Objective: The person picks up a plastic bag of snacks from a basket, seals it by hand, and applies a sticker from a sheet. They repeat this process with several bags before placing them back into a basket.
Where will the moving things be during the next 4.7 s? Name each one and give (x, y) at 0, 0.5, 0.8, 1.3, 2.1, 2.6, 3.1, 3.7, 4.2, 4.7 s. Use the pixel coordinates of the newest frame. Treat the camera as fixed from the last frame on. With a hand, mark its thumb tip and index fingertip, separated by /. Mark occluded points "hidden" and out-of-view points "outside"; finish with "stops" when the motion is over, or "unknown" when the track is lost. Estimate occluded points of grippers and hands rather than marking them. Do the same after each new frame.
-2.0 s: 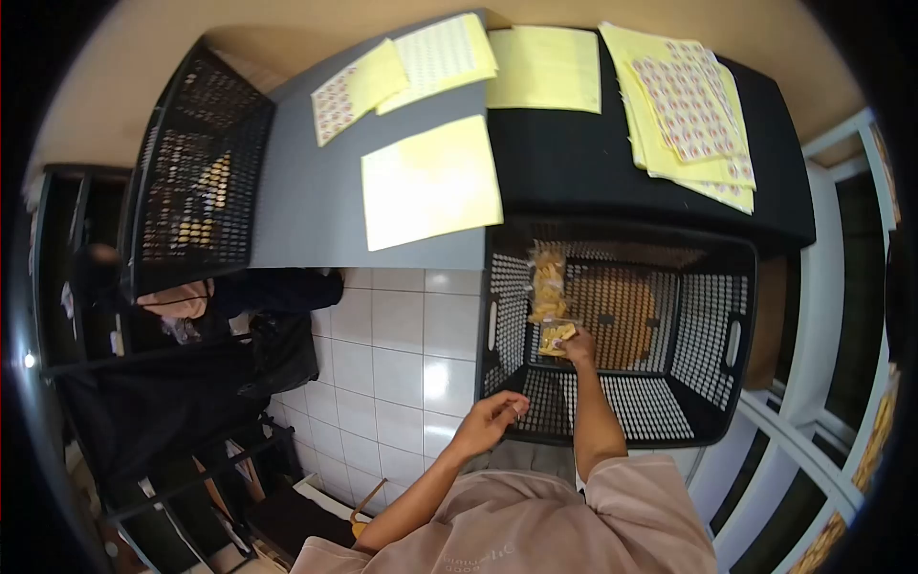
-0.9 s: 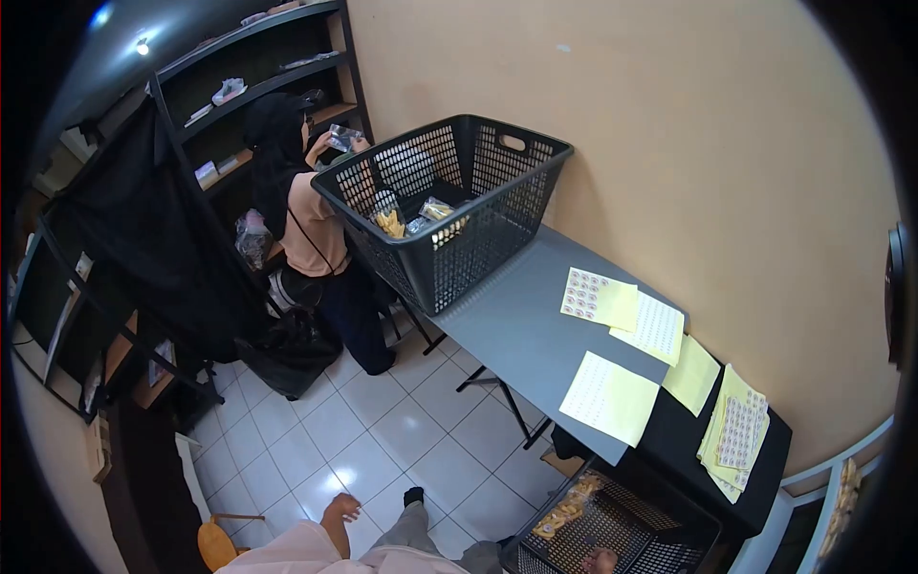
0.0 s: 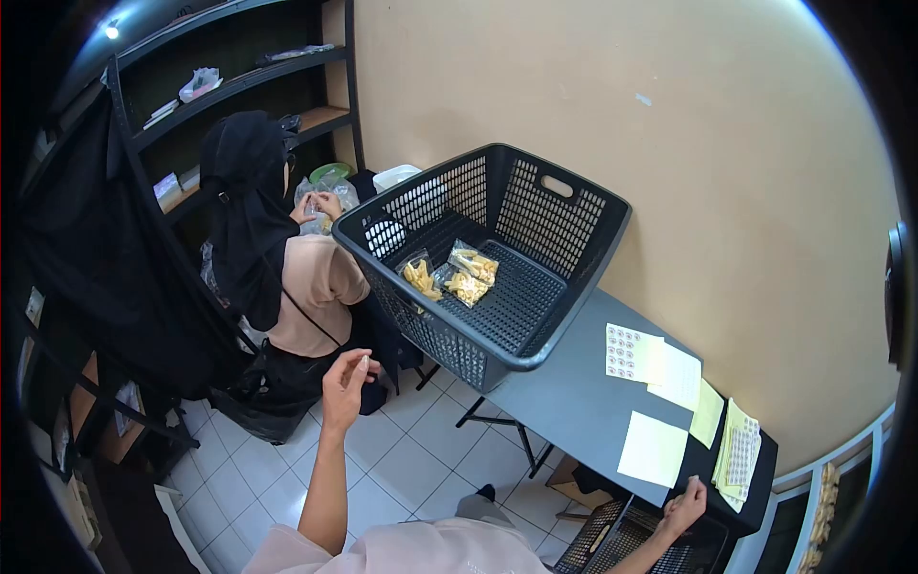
clear snack bag: (475, 263) (475, 263) (475, 263) (477, 257) (525, 192) (613, 227) (648, 234) (663, 246) (658, 263) (654, 308)
left hand: (364, 362)/(370, 354) (369, 238)/(377, 245) (406, 225)/(403, 223) (405, 241)/(404, 240) (403, 246)/(405, 244) (560, 212)/(564, 200) (661, 203)/(661, 209) (673, 210)/(673, 220) (671, 231)/(661, 239) (681, 284)/(674, 284)
right hand: (697, 479)/(689, 483) (583, 230)/(586, 222) (469, 231)/(462, 232) (444, 254)/(448, 261) (555, 168)/(554, 167) (654, 209)/(655, 208) (686, 233)/(682, 217) (695, 235)/(692, 235) (695, 260)/(694, 261) (685, 295)/(685, 293)

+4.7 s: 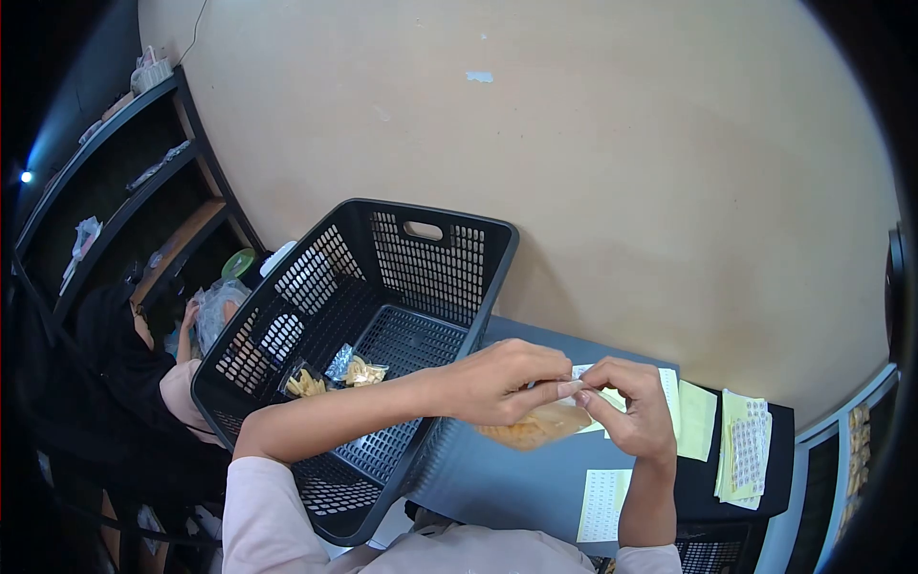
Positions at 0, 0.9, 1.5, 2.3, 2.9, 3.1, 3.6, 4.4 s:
clear snack bag: (536, 418) hidden hidden (545, 539) (529, 530) (520, 535) (537, 497) (552, 424)
left hand: (565, 392)/(556, 388) (553, 469)/(542, 461) (525, 529)/(517, 520) (511, 542)/(509, 528) (498, 539)/(504, 528) (474, 546)/(484, 536) (505, 501)/(508, 487) (539, 415)/(531, 414)
right hand: (581, 397)/(583, 392) (566, 466)/(570, 461) (542, 534)/(551, 531) (568, 555)/(573, 553) (542, 547)/(555, 541) (546, 561)/(558, 555) (567, 522)/(574, 521) (599, 380)/(599, 376)

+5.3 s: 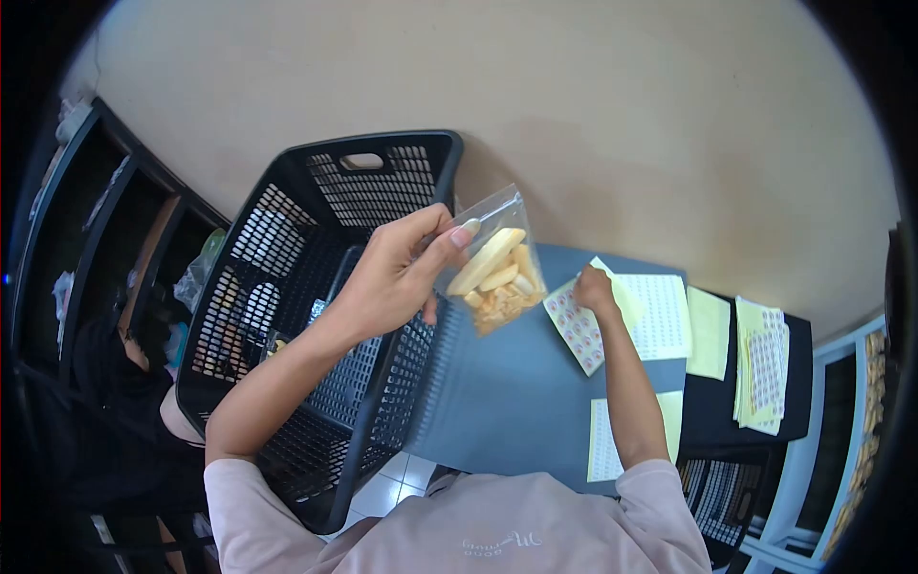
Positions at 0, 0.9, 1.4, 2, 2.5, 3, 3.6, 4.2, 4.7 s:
clear snack bag: (495, 264) (471, 235) (471, 233) (622, 244) (553, 212) (565, 191) (561, 160) (550, 193) (571, 234)
sheet of round logo stickers: (588, 317) (599, 312) (565, 325) stops
round logo sticker: hidden hidden (604, 267) (676, 125) (689, 163) (587, 245) (581, 215) (556, 246) (571, 271)
left hand: (464, 232)/(456, 260) (396, 170)/(415, 199) (407, 193)/(429, 191) (559, 245)/(579, 221) (480, 137)/(512, 145) (521, 106)/(538, 133) (483, 91)/(516, 114) (487, 111)/(510, 147) (560, 167)/(533, 132)
right hand: (578, 289)/(580, 278) (596, 285)/(589, 283) (596, 262)/(598, 263) (749, 205)/(690, 140) (706, 180)/(709, 177) (618, 244)/(621, 227) (626, 214)/(672, 196) (545, 249)/(604, 210) (592, 256)/(643, 244)

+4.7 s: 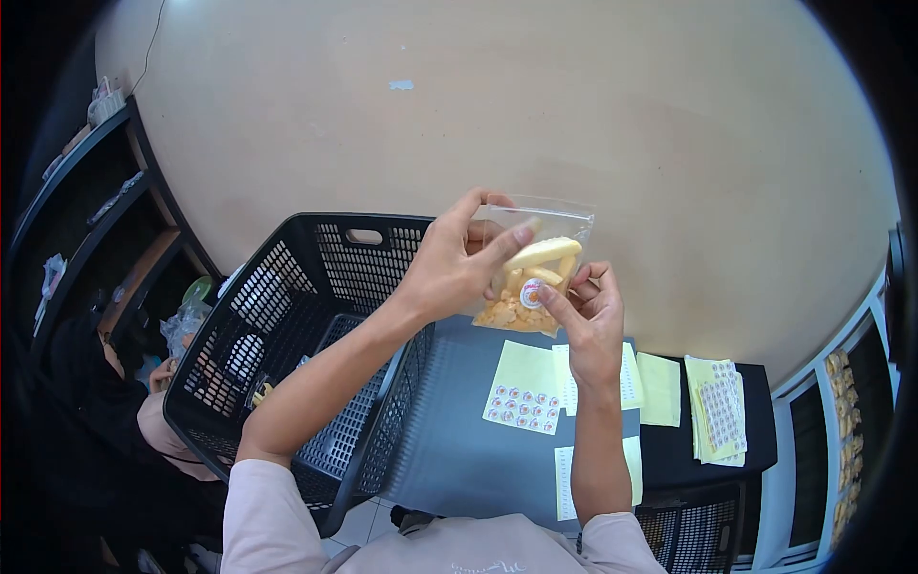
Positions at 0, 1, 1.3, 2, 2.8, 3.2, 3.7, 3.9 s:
clear snack bag: (532, 273) (556, 335) (548, 364) (553, 374) (549, 367) (548, 357) (542, 335) (551, 334)
sheet of small white labels: (594, 478) (594, 478) (605, 476) (616, 488) (615, 486) (609, 475) (564, 454) (563, 454)
round logo sticker: (532, 294) (552, 355) (543, 382) (544, 394) (541, 388) (538, 374) (535, 355) (546, 351)
small white label: hidden hidden hidden hidden hidden hidden (574, 452) (578, 404)
left hand: (526, 232)/(512, 216) (552, 320)/(549, 321) (547, 355)/(544, 353) (551, 364)/(551, 355) (544, 359)/(546, 348) (542, 348)/(541, 332) (537, 314)/(540, 313) (542, 310)/(554, 306)
right hand: (544, 285)/(576, 279) (574, 378)/(583, 362) (596, 456)/(617, 445) (626, 494)/(641, 488) (633, 496)/(639, 493) (621, 485)/(624, 482) (566, 451)/(570, 448) (582, 407)/(580, 404)

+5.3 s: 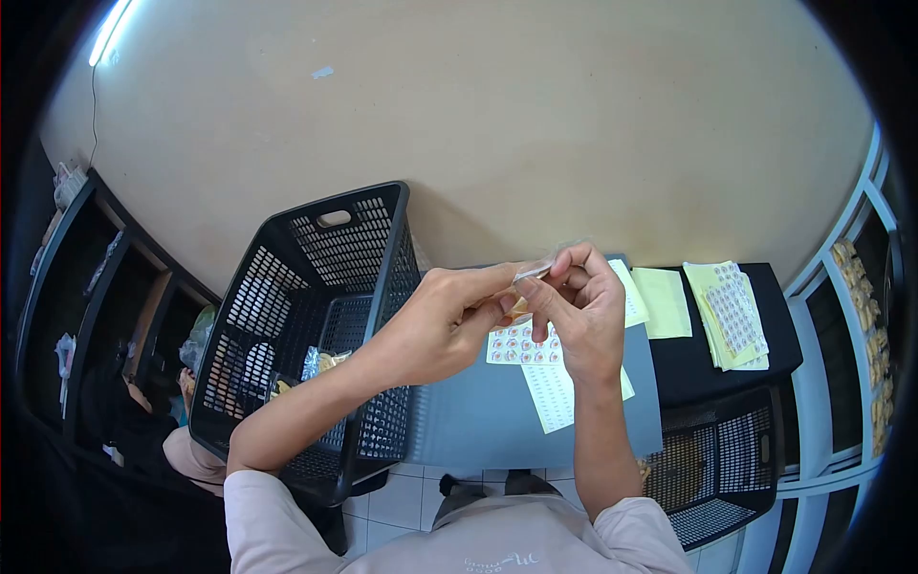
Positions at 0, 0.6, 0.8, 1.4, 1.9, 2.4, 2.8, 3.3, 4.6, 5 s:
clear snack bag: (525, 286) outside outside outside (657, 499) (636, 508) (639, 514) hidden hidden hidden
clear snack bag: (327, 363) (327, 363) (327, 363) (327, 363) (327, 363) (327, 363) (327, 363) (327, 363) (334, 346) (286, 256)
left hand: (493, 297)/(537, 280) outside outside outside/(573, 568) (616, 557)/(615, 549) outside outside/(540, 570) (271, 550)/(275, 542) (320, 327)/(322, 324) (293, 233)/(301, 230)
right hand: (524, 278)/(555, 273) (571, 560)/(592, 555) outside outside (668, 497)/(666, 494) (642, 502)/(646, 484) (674, 481)/(671, 479) (654, 478)/(652, 472) (588, 434)/(583, 437) (355, 354)/(364, 334)

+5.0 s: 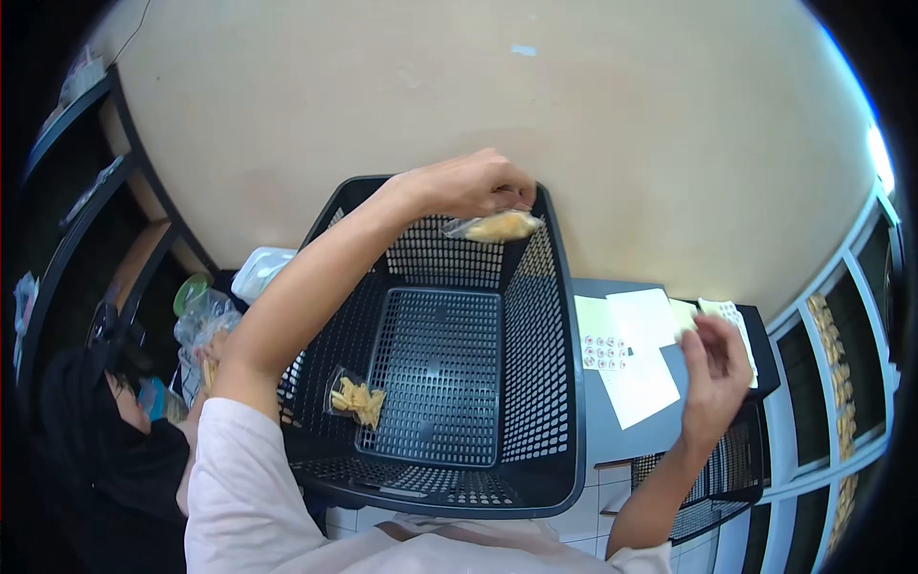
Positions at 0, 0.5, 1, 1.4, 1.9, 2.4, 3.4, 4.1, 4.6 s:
clear snack bag: (496, 225) (647, 344) (643, 343) (625, 393) (621, 443) (620, 528) (805, 457) (638, 458) (638, 430)
sheet of small white labels: (640, 385) (640, 385) (640, 385) (640, 385) (640, 385) (640, 385) (640, 385) (640, 385) (673, 397)
left hand: (520, 202)/(523, 202) (634, 300)/(626, 259) (650, 300)/(647, 295) (653, 361)/(644, 351) (631, 465)/(619, 449) (627, 522)/(629, 504) (823, 441)/(826, 431) (645, 436)/(641, 441) (645, 408)/(647, 401)
right hand: (686, 333)/(697, 317) (691, 312)/(683, 308) (686, 343)/(690, 326) (678, 368)/(684, 359) (637, 466)/(655, 464) (653, 554)/(674, 552) (822, 465)/(824, 467) (694, 419)/(695, 425) (683, 412)/(698, 397)

